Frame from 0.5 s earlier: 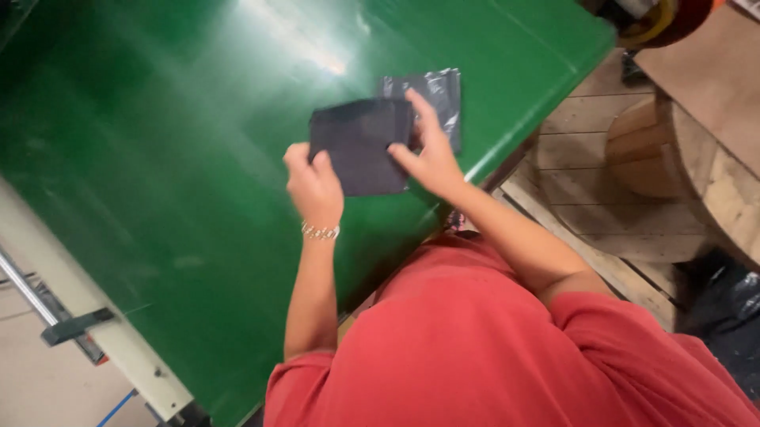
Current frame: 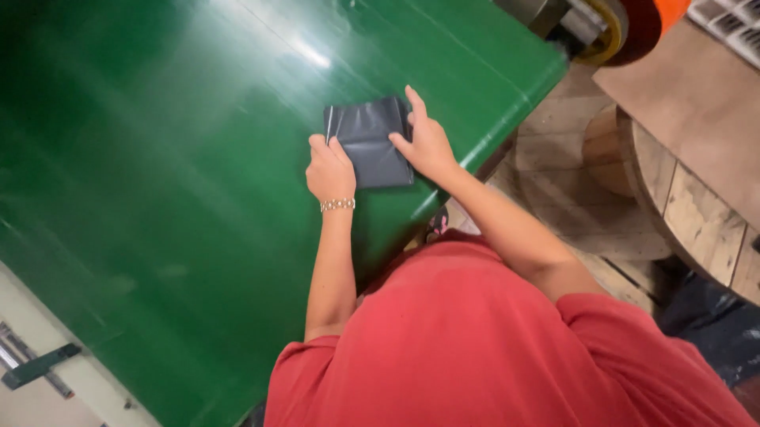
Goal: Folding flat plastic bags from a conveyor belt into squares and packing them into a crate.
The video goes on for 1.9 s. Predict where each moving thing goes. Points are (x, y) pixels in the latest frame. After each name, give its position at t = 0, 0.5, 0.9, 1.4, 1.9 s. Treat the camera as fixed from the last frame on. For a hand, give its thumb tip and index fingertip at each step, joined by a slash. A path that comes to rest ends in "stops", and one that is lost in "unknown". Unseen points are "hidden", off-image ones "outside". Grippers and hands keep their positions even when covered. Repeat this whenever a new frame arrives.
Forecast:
folded black plastic bags: (368, 142) (375, 145) (438, 169) (650, 185) outside
left hand: (332, 139)/(326, 142) (351, 134)/(335, 129) (433, 168)/(416, 161) (658, 154)/(667, 133) outside
right hand: (392, 138)/(408, 88) (399, 146)/(410, 102) (441, 169)/(461, 101) (675, 171)/(673, 141) outside

